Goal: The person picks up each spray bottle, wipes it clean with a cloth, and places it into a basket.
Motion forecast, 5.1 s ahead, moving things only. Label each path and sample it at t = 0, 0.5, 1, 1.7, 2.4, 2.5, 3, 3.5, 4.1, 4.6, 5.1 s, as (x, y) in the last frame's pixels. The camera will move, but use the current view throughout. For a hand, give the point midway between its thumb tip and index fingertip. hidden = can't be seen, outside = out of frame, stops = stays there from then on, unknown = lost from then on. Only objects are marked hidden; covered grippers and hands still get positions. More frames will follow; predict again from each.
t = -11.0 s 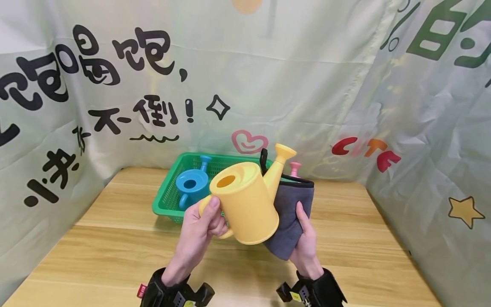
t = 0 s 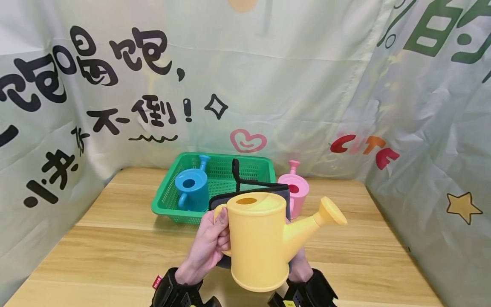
yellow watering can: (259, 240) (255, 236) (245, 220) (236, 208) (234, 204) (233, 204) (236, 206) (236, 207) (237, 206) (237, 207) (239, 209)
dark gray cloth: hidden (284, 199) (279, 234) (269, 230) (268, 228) (268, 228) (269, 230) stops
left hand: (228, 220) (225, 217) (218, 208) (209, 204) (209, 204) (210, 204) (214, 206) (213, 207) (215, 205) (216, 205) (217, 210)

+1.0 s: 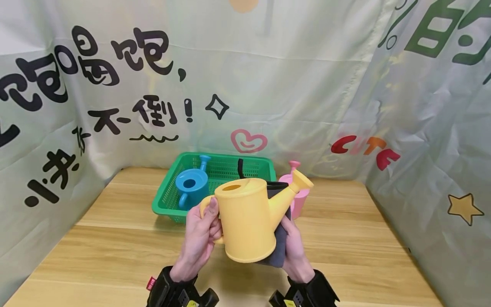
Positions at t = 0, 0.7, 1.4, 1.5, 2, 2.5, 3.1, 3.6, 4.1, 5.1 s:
yellow watering can: (245, 220) (237, 208) (234, 205) (234, 205) (237, 206) (236, 207) (237, 207) (238, 208) (240, 210) (239, 202)
dark gray cloth: (279, 235) (269, 230) (269, 228) (269, 229) (270, 230) (269, 230) (270, 230) (269, 230) (272, 233) (268, 227)
left hand: (219, 208) (210, 204) (209, 204) (211, 204) (215, 206) (214, 207) (216, 205) (216, 206) (217, 210) (223, 222)
right hand: (278, 203) (275, 199) (275, 198) (275, 198) (277, 199) (276, 199) (277, 199) (277, 200) (276, 203) (275, 215)

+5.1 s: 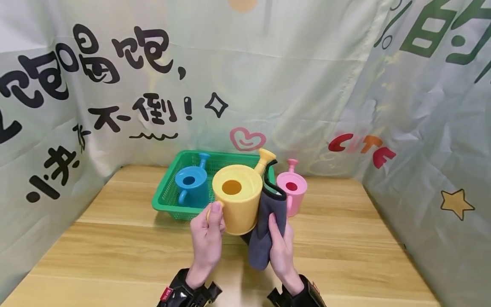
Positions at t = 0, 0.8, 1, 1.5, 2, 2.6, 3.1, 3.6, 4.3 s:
dark gray cloth: (266, 222) (270, 220) (266, 218) (262, 216) (258, 217) (265, 222) (254, 220) (270, 219) (272, 217)
left hand: (222, 217) (233, 222) (233, 223) (235, 224) (232, 223) (232, 225) (234, 226) (231, 227) (203, 210)
right hand: (273, 210) (276, 217) (270, 216) (258, 224) (258, 223) (270, 217) (254, 228) (275, 212) (281, 197)

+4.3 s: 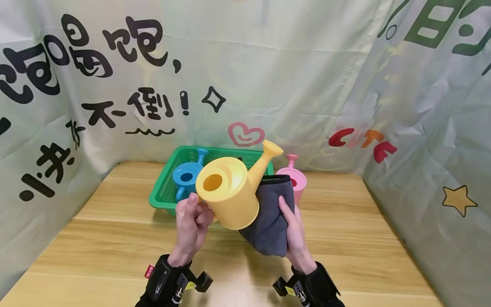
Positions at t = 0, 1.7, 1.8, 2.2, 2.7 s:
yellow watering can: (229, 193) (236, 181) (231, 173) (230, 159) (232, 168)
dark gray cloth: (270, 215) (286, 206) (295, 200) (320, 193) (334, 192)
left hand: (200, 210) (225, 157) (220, 149) (221, 139) (221, 153)
right hand: (279, 195) (312, 182) (321, 180) (349, 179) (365, 178)

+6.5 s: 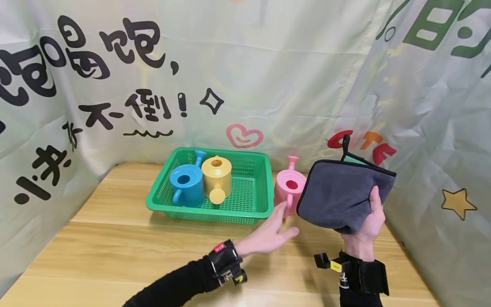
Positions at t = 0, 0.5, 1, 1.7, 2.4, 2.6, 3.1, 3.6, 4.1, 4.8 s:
dark gray cloth: (343, 194) (340, 194) (351, 194) (331, 185) (304, 191) (292, 198) (292, 200) (290, 202) (289, 201) (279, 202)
pink watering can: (289, 189) (289, 189) (293, 195) (294, 183) (274, 186) (266, 184) (264, 184) (264, 185) (261, 183) (252, 179)
left hand: (297, 213) (298, 211) (302, 210) (295, 207) (274, 213) (268, 214) (269, 219) (268, 219) (266, 216) (259, 212)
right hand: (376, 181) (371, 181) (383, 181) (342, 176) (298, 191) (283, 201) (282, 204) (278, 204) (277, 206) (270, 204)

